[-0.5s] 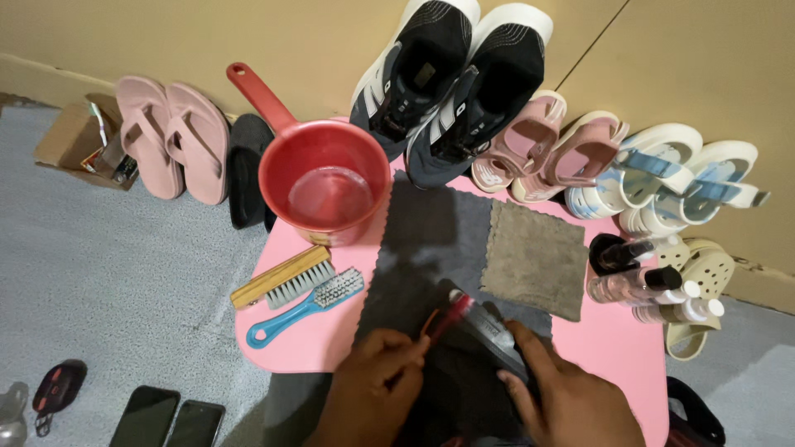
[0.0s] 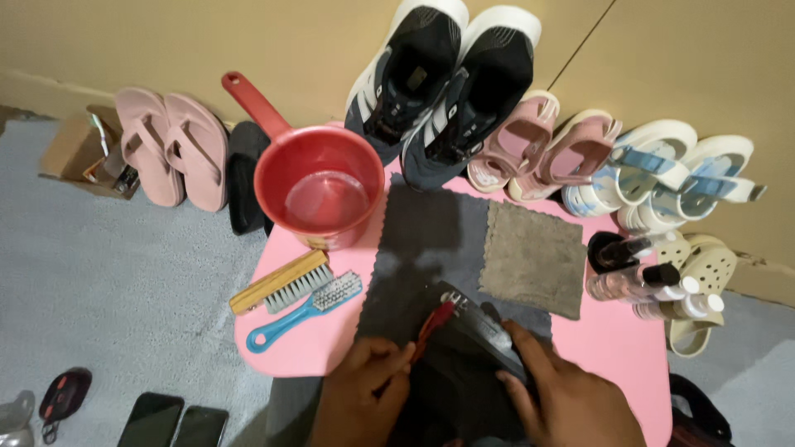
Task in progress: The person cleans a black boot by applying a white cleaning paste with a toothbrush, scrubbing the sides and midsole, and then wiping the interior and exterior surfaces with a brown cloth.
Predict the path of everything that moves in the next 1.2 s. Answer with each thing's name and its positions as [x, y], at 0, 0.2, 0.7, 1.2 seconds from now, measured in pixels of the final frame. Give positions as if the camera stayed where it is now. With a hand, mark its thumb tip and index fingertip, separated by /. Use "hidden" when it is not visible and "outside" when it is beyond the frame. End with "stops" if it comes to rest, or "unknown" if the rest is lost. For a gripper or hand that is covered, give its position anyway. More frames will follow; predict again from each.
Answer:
red toothbrush: [431, 327] [438, 340] [448, 350] [447, 331]
left hand: [403, 369]/[413, 352] [405, 378]/[415, 362] [405, 387]/[421, 361] [415, 362]/[422, 353]

